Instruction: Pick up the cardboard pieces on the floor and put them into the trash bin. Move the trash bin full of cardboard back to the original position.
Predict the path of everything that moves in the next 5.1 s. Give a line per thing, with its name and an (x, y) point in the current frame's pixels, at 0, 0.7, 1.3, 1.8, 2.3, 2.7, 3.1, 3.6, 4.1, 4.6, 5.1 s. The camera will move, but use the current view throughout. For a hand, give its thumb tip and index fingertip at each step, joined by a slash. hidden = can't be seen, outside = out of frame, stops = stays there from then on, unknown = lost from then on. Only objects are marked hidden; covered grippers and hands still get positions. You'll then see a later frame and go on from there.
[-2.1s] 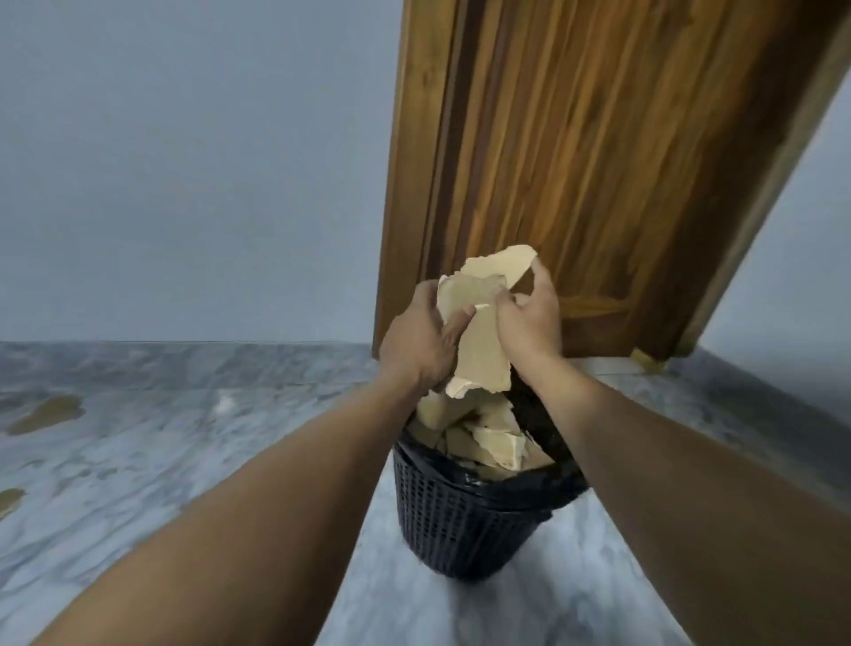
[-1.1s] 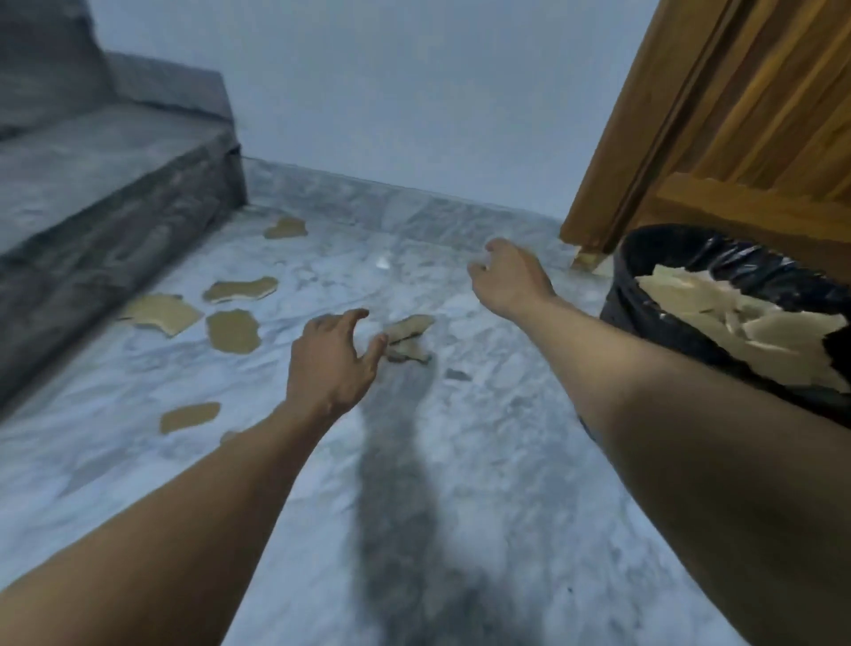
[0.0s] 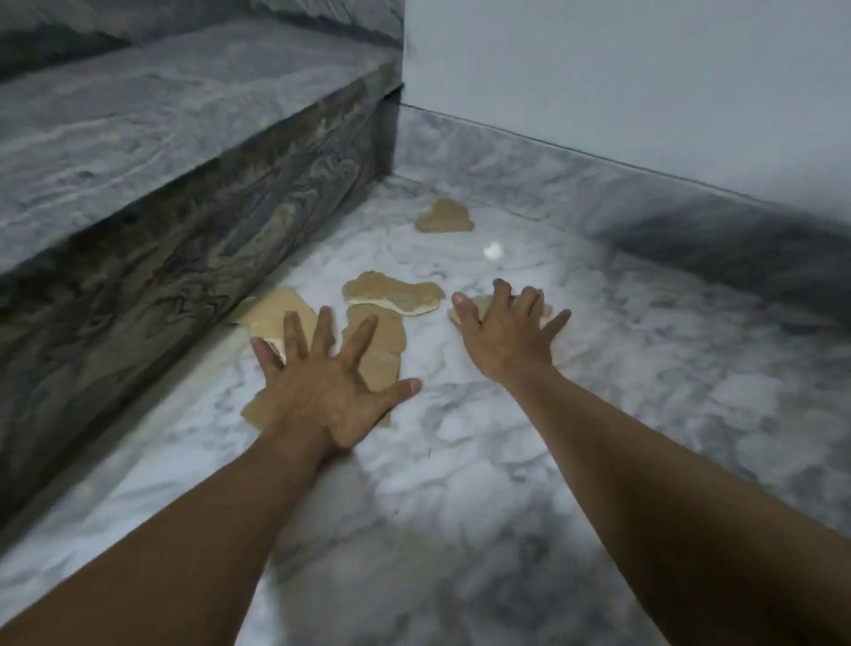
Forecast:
bunch of flat cardboard scraps: (332, 357) (326, 328) (366, 404) (412, 503) (396, 518) (391, 543) (412, 586) (737, 535) hidden hidden hidden
bunch of ragged cardboard scraps: (485, 313) (388, 260) (484, 429) (561, 603) (542, 605) (528, 593) outside outside hidden hidden hidden
left hand: (416, 371)/(369, 308) (385, 343)/(330, 288) (418, 431)/(368, 373) (460, 522)/(389, 451) (452, 538)/(362, 485) (421, 529)/(340, 489) (438, 556)/(369, 501) outside/(657, 417) unknown
right hand: (463, 296)/(500, 289) (362, 249)/(393, 222) (459, 409)/(478, 352) (542, 551)/(572, 507) (536, 546)/(569, 500) (533, 544)/(560, 497) (606, 604)/(629, 593) outside unknown

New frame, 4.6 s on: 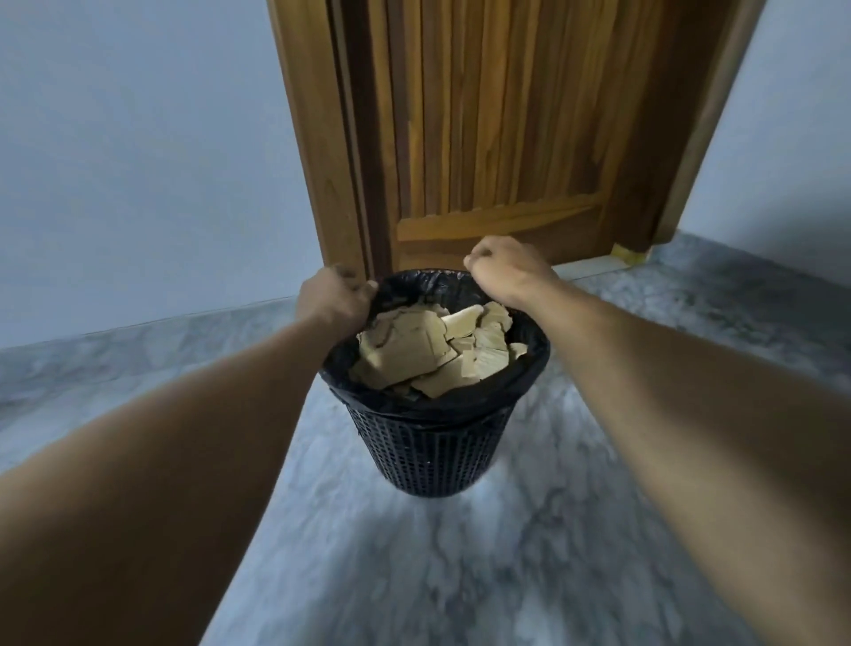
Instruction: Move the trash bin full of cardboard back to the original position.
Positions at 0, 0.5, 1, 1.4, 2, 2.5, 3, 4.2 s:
black mesh trash bin: (433, 386) (423, 382) (439, 294) outside hidden hidden hidden hidden
left hand: (373, 279)/(355, 277) (324, 354)/(338, 306) (343, 291)/(361, 251) outside unknown
right hand: (470, 253)/(471, 253) (530, 349)/(540, 301) (533, 266)/(536, 234) outside unknown

